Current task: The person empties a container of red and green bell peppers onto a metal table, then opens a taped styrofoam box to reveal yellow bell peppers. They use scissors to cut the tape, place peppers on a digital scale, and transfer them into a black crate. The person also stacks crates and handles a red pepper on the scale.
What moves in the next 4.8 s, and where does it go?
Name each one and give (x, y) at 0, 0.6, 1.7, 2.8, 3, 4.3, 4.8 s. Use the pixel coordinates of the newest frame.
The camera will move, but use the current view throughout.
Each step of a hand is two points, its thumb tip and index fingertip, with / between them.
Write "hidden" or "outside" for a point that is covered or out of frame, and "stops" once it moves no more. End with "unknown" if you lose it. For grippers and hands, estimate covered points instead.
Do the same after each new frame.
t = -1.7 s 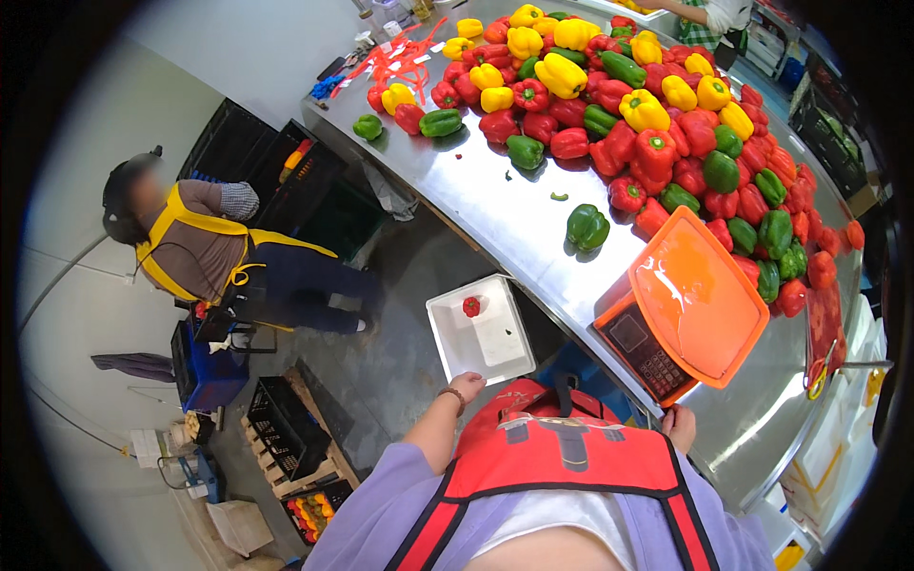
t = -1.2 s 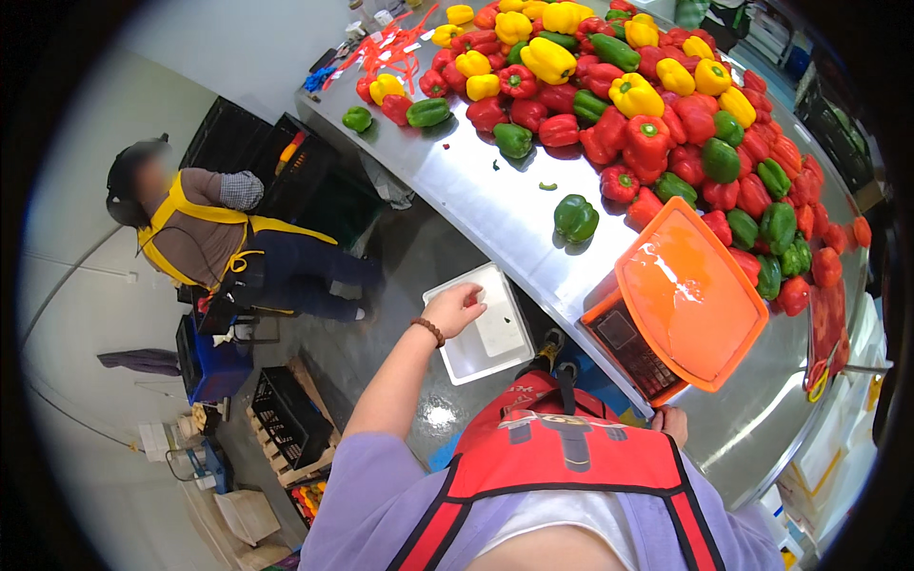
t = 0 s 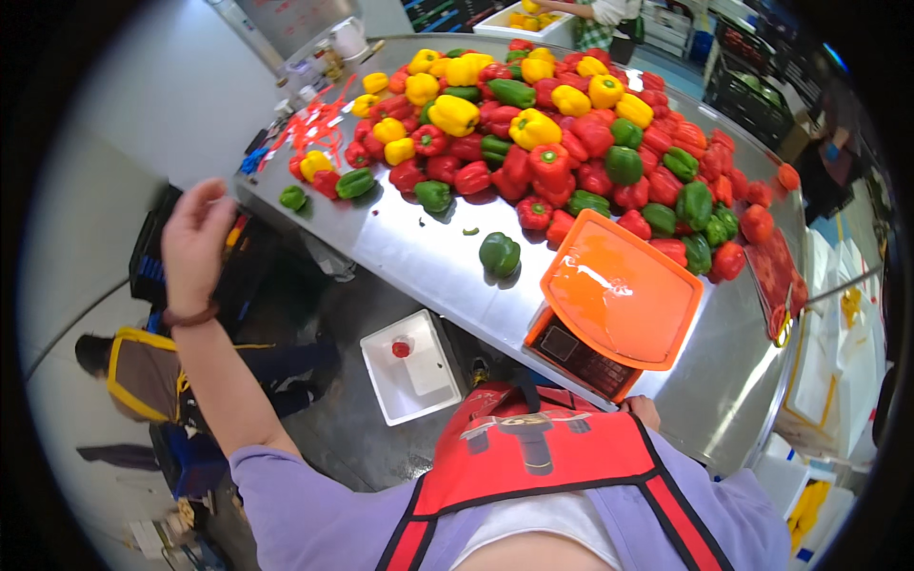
yellow bell pepper: (453, 116) (453, 116) (490, 193) (489, 217) stops
yellow bell pepper: (534, 130) (534, 130) (559, 117) (627, 273) stops
red bell pepper: (534, 214) (534, 214) (534, 214) (534, 214) (544, 213) (719, 335) (707, 368)
left hand: (235, 207)/(231, 184) (446, 157)/(436, 129) (481, 219)/(495, 179) (533, 230)/(534, 195) (538, 233)/(539, 201) (589, 293)/(600, 276) (498, 278)/(499, 278)
right hand: (629, 406)/(631, 407) (700, 288)/(699, 282) (563, 125)/(590, 112) (618, 321)/(651, 293) (619, 318)/(652, 293) (729, 347)/(732, 327) (696, 369)/(720, 363)

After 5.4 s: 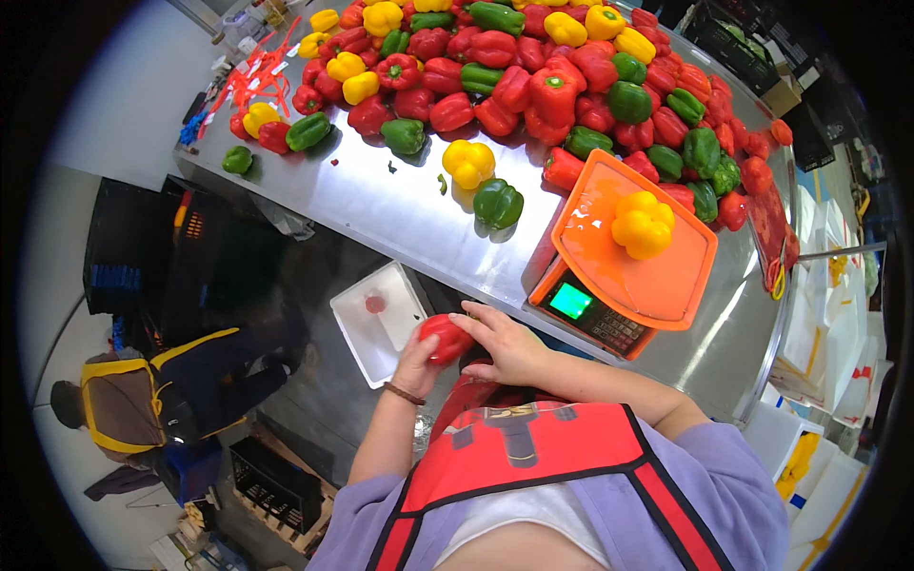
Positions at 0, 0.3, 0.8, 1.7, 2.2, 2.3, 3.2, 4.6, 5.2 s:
yellow bell pepper: (643, 224) (643, 224) (643, 224) (643, 224) (669, 242) (674, 244) (649, 276) stops
red bell pepper: (444, 338) (373, 334) hidden hidden hidden hidden hidden hidden hidden
large red bell pepper: (593, 66) (593, 66) (593, 66) (595, 69) (622, 63) (639, 133) (626, 214) stops
green bell pepper: (628, 103) (628, 103) (628, 103) (628, 103) (628, 103) (628, 103) (625, 100) (686, 243) (686, 243)
left hand: (435, 337)/(441, 317) (368, 329)/(356, 339) (494, 166)/(483, 136) (591, 85)/(582, 40) (621, 93)/(604, 29) (635, 172)/(625, 93) (559, 234)/(543, 178) (518, 151)/(514, 122) (543, 236)/(546, 238)
right hand: (472, 368)/(458, 318) (502, 367)/(493, 339) (691, 301)/(688, 286) (644, 282)/(682, 259) (655, 260)/(701, 233) (659, 261)/(706, 235) (619, 116)/(631, 85) (776, 257)/(776, 232) (694, 321)/(684, 315)

